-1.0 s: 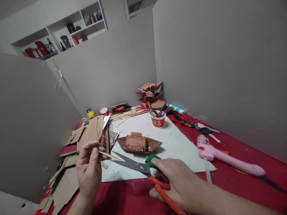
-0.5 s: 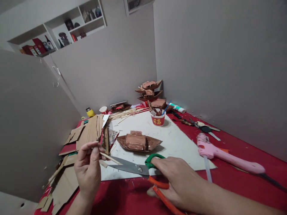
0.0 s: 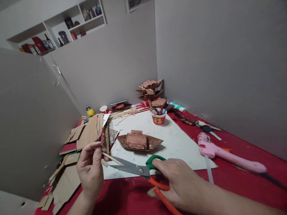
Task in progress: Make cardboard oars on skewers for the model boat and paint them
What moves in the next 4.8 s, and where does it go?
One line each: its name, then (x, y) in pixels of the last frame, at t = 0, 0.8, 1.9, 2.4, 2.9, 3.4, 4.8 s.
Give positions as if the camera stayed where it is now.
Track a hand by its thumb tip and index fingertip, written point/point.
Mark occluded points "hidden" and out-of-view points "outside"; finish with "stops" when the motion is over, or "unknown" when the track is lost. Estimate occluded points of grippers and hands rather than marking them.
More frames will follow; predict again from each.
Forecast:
left hand: (99, 148)/(98, 145) (100, 147)/(100, 144) (100, 147)/(99, 145) (103, 146)/(102, 145) (101, 148)/(101, 147) (101, 146)/(101, 146) (103, 147)/(104, 148)
right hand: (149, 193)/(159, 178) (148, 192)/(159, 181) (149, 191)/(160, 180) (150, 191)/(160, 179) (150, 195)/(163, 187) (150, 196)/(163, 187) (151, 194)/(167, 186)

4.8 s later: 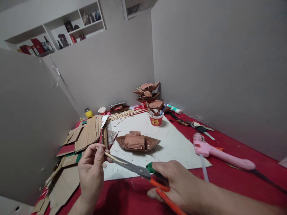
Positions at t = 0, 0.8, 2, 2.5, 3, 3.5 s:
scissors with orange and green handles: (143, 171) (142, 166) (143, 171) (141, 167) (143, 166) (144, 160)
short wooden skewer: (112, 158) (112, 155) (113, 155) (117, 154) (118, 153) hidden
left hand: (102, 147)/(103, 148) (102, 147)/(103, 146) (104, 146)/(107, 142) (106, 146)/(109, 141) (108, 147)/(112, 140) (113, 145)/(114, 139)
right hand: (150, 193)/(165, 184) (152, 187)/(161, 178) (148, 190)/(163, 185) (147, 185)/(160, 179) (146, 183)/(160, 179) (146, 175)/(159, 176)

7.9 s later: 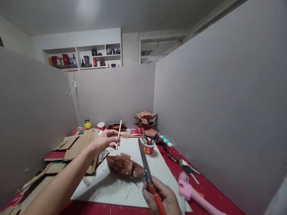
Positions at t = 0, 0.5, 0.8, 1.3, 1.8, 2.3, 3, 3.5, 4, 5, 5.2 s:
scissors with orange and green handles: hidden (139, 180) (136, 178) (139, 176) (132, 183) (133, 179) (147, 167) (150, 169) (151, 161) (127, 186) (127, 185)
long wooden skewer: (119, 135) (117, 172) (111, 160) (121, 173) (118, 176) (117, 178) (108, 203) (113, 206) (119, 173) (94, 164) (95, 165)
left hand: (121, 139)/(120, 137) (117, 169)/(117, 168) (113, 161)/(113, 161) (125, 177)/(123, 175) (117, 167)/(117, 170) (116, 169)/(116, 171) (121, 187)/(123, 174) (127, 191)/(130, 190) (119, 171)/(122, 172) (92, 158)/(92, 162) (93, 160)/(93, 164)

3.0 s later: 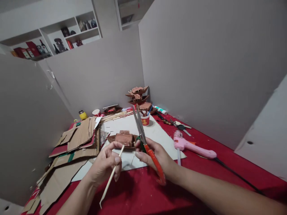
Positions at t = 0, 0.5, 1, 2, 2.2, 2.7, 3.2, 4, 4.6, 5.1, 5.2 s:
scissors with orange and green handles: (143, 135) (145, 136) (145, 130) (128, 157) (129, 156) (129, 156) (128, 157) (129, 158) (128, 157) (127, 160) (127, 161)
long wooden skewer: (112, 175) (117, 175) (118, 149) (91, 148) (91, 148) stops
left hand: (121, 158)/(122, 148) (128, 160)/(131, 159) (117, 147)/(121, 147) (87, 143)/(89, 147) (88, 144)/(89, 148) (89, 146)/(90, 149) (90, 145)/(91, 149) (89, 144)/(90, 149) (78, 141)/(82, 145) (81, 139)/(83, 145) (80, 140)/(83, 145)
right hand: (135, 154)/(136, 149) (135, 157)/(136, 152) (135, 149)/(136, 149) (131, 169)/(137, 159) (131, 168)/(137, 157) (131, 167)/(135, 154) (131, 168)/(138, 159) (132, 170)/(142, 164) (131, 168)/(141, 162) (130, 172)/(141, 165) (130, 174)/(142, 166)

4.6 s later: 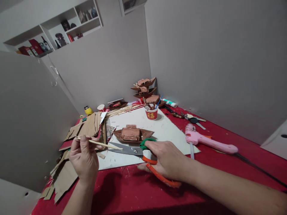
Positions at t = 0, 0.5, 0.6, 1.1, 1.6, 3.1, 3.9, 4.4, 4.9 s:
scissors with orange and green handles: (136, 151) (135, 154) (135, 155) (135, 153) (135, 154) (155, 130) (155, 145) (151, 148) (152, 136)
long wooden skewer: (99, 143) (99, 143) (99, 144) (99, 142) (100, 143) hidden (117, 177) (133, 145) (129, 143)
left hand: (85, 136)/(89, 139) (87, 134)/(90, 139) (87, 134)/(89, 139) (88, 134)/(90, 139) (92, 135)/(95, 141) (169, 207)/outside (124, 152)/(125, 166) (123, 131)/(127, 135) (130, 139)/(131, 142)
right hand: (140, 162)/(150, 156) (139, 166)/(150, 159) (138, 167)/(151, 160) (140, 165)/(152, 161) (140, 166)/(153, 161) (150, 143)/(155, 145) (149, 159)/(153, 157) (146, 165)/(150, 162) (144, 152)/(148, 155)

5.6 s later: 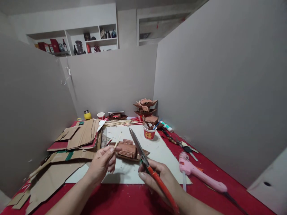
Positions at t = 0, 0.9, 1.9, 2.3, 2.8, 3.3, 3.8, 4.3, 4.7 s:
scissors with orange and green handles: (143, 158) (148, 160) (145, 161) (149, 166) (137, 177) (139, 169) (136, 161) stops
long wooden skewer: (113, 151) (126, 172) (120, 162) (123, 164) (105, 148) (96, 148) (97, 150) (101, 147) (102, 150)
left hand: (115, 148)/(121, 151) (126, 168)/(126, 171) (125, 165)/(126, 165) (127, 166)/(130, 168) (109, 149)/(108, 149) (100, 147)/(97, 148) (98, 147)/(96, 149) (104, 144)/(101, 147) (103, 147)/(103, 151)
right hand: (138, 174)/(142, 176) (139, 171)/(145, 177) (138, 175)/(141, 181) (138, 182)/(142, 187) (134, 196)/(146, 194) (143, 187)/(152, 181) (138, 172)/(145, 162) (139, 167)/(146, 160) (141, 166)/(146, 162)

